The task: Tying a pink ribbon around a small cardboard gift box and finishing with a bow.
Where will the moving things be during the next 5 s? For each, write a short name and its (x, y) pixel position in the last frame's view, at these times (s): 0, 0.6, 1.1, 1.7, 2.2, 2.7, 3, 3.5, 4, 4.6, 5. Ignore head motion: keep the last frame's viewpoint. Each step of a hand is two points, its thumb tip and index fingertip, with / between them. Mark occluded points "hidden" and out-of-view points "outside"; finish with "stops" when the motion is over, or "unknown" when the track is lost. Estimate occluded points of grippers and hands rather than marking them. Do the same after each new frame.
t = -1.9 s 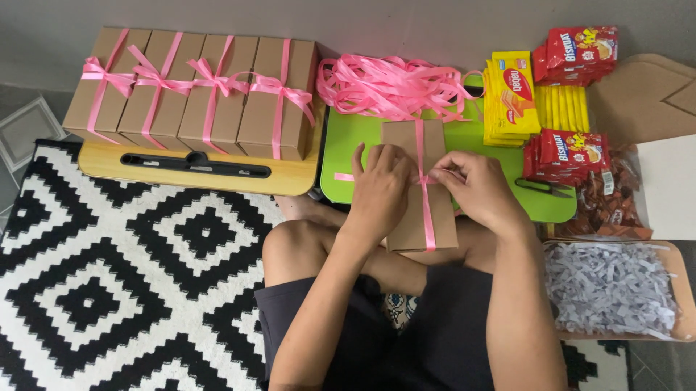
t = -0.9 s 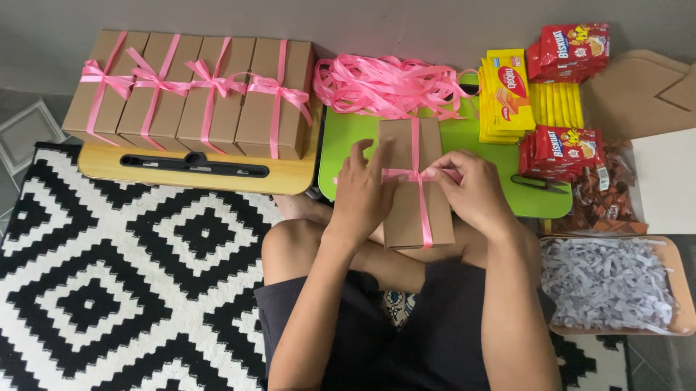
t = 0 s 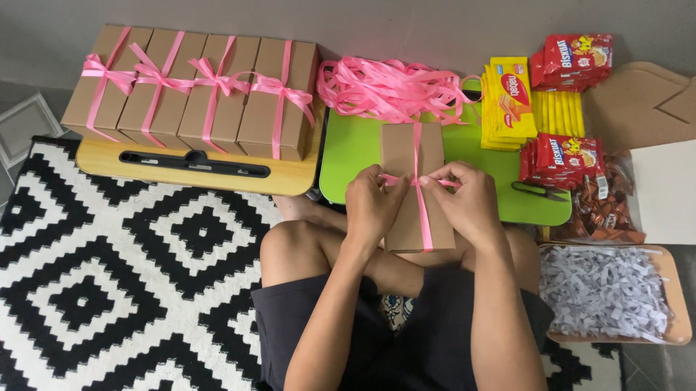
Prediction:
pink ribbon: (418, 181) (417, 179) (417, 179) (415, 177) (417, 173) (416, 177) (416, 173) stops
left hand: (408, 179)/(388, 193) (414, 178)/(383, 184) (414, 178)/(384, 180) (410, 178)/(383, 181) (410, 176)/(403, 181) (397, 182)/(397, 158) (407, 179)/(400, 182) (420, 165)/(420, 180) (412, 167)/(417, 179) (405, 169)/(418, 173) (414, 172)/(416, 168)
right hand: (423, 183)/(427, 181) (428, 179)/(433, 181) (433, 198)/(445, 200) (414, 165)/(415, 177) (422, 169)/(420, 169) (420, 169)/(420, 170) (420, 170)/(419, 169) (420, 170)/(418, 163) (417, 165)/(415, 158) (419, 168)/(414, 156) (416, 168)/(429, 161)

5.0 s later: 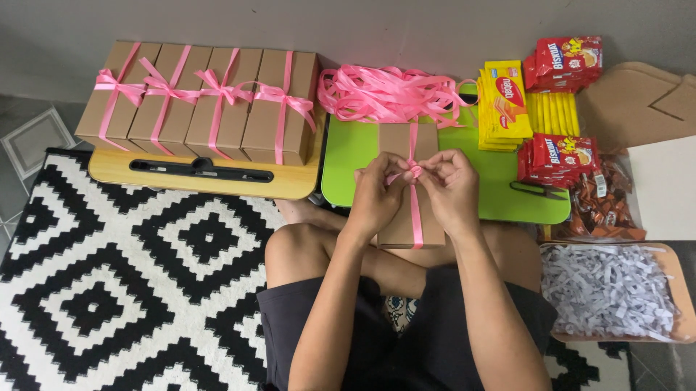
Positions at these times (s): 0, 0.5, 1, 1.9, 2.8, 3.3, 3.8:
right hand: (415, 170)/(427, 162) (417, 172)/(430, 167) (418, 172)/(414, 163) (416, 172)/(415, 176) (409, 178)/(415, 183) stops

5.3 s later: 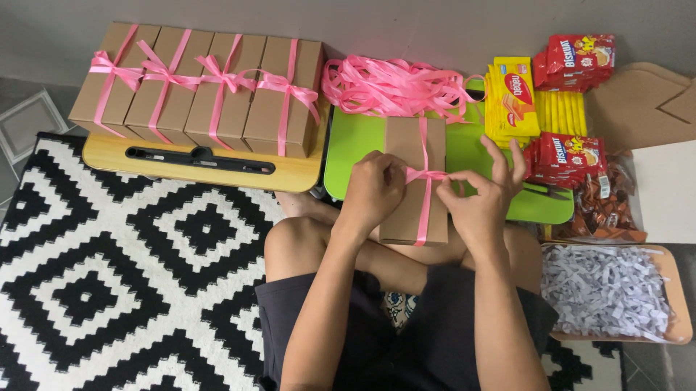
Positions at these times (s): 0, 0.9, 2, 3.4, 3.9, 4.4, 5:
brown cardboard gift box: (414, 180) (414, 180) (414, 180) (425, 186) (409, 163) stops
pink ribbon: (425, 175) (422, 176) (424, 178) (432, 176) (412, 161) stops
left hand: (397, 172)/(405, 171) (387, 177)/(391, 176) (391, 170)/(387, 179) (379, 215)/(360, 177) (336, 168)/(343, 157) (353, 170)/(338, 159) (354, 172)/(340, 165)
right hand: (449, 179)/(453, 183) (445, 183)/(449, 187) (447, 184)/(448, 187) (476, 156)/(489, 152) (458, 169)/(471, 170) (457, 171)/(467, 168) (456, 174)/(464, 172)

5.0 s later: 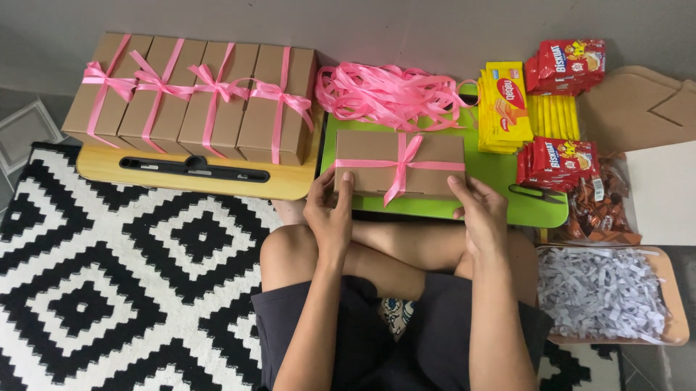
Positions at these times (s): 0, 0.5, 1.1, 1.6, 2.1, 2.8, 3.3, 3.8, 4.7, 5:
brown cardboard gift box: (399, 165) (404, 170) (407, 171) (409, 178) (405, 205) (401, 155) (425, 174) (423, 180) (421, 175) (415, 169)
pink ribbon: (401, 164) (405, 169) (410, 169) (409, 168) (407, 200) (400, 154) (425, 174) (425, 179) (426, 171) (424, 163)
left hand: (348, 177)/(334, 170) (346, 181)/(332, 171) (355, 181)/(338, 172) (353, 157)/(322, 151) (337, 173)/(339, 168) (397, 214)/(379, 198) (409, 233)/(394, 211) (413, 239)/(395, 212) (414, 235)/(390, 212) (399, 223)/(376, 213)
right hand: (449, 177)/(458, 174) (460, 168)/(456, 180) (461, 168)/(459, 182) (519, 172)/(462, 176) (437, 212)/(434, 219) (417, 188)/(411, 197) (454, 97)/(443, 88) (445, 112)/(451, 109) (441, 110)/(450, 110) (449, 111)/(458, 113)

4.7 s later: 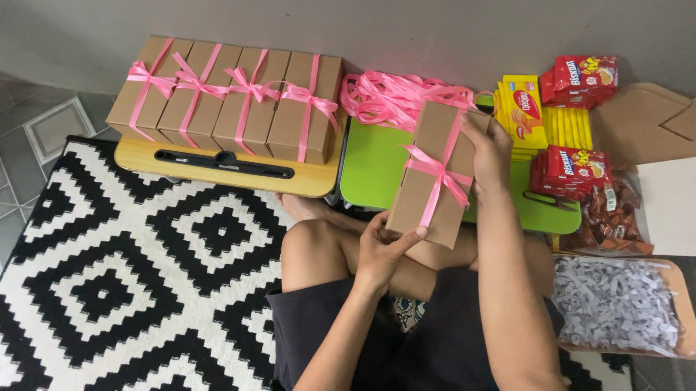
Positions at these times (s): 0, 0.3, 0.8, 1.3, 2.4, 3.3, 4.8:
brown cardboard gift box: (437, 174) (431, 169) (427, 169) (422, 165) (453, 169) (436, 157) (426, 172)
pink ribbon: (442, 171) (440, 164) (439, 164) (441, 156) (442, 184) (439, 146) (433, 156)
left hand: (429, 229)/(406, 209) (415, 218)/(392, 210) (430, 230)/(386, 207) (378, 186)/(370, 165) (400, 189)/(376, 148) (374, 167)/(368, 137) (362, 130)/(363, 132)
right hand: (458, 114)/(466, 114) (465, 116)/(474, 118) (452, 157)/(460, 149) (452, 173)/(442, 161) (508, 167)/(466, 174) (500, 173)/(495, 154) (490, 196)/(475, 198)

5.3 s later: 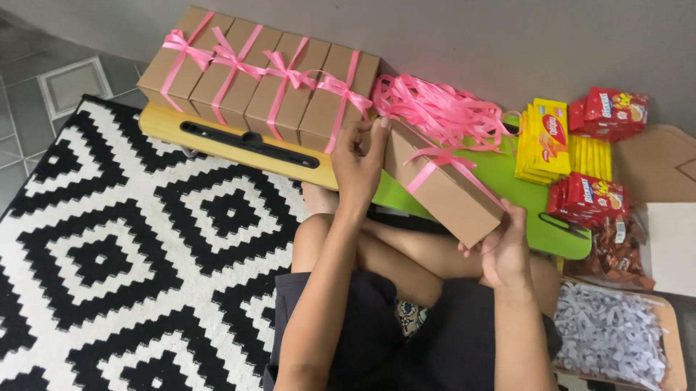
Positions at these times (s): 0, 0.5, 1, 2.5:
brown cardboard gift box: (440, 179) (375, 146) (308, 139) (172, 28)
pink ribbon: (446, 157) (387, 142) (313, 127) (173, 19)
left hand: (386, 125)/(376, 124) (311, 133)/(312, 127) (262, 172)/(250, 157) (190, 92)/(113, 58)
right hand: (509, 196)/(476, 204) (396, 201)/(390, 179) (349, 118)/(360, 104) (202, 14)/outside

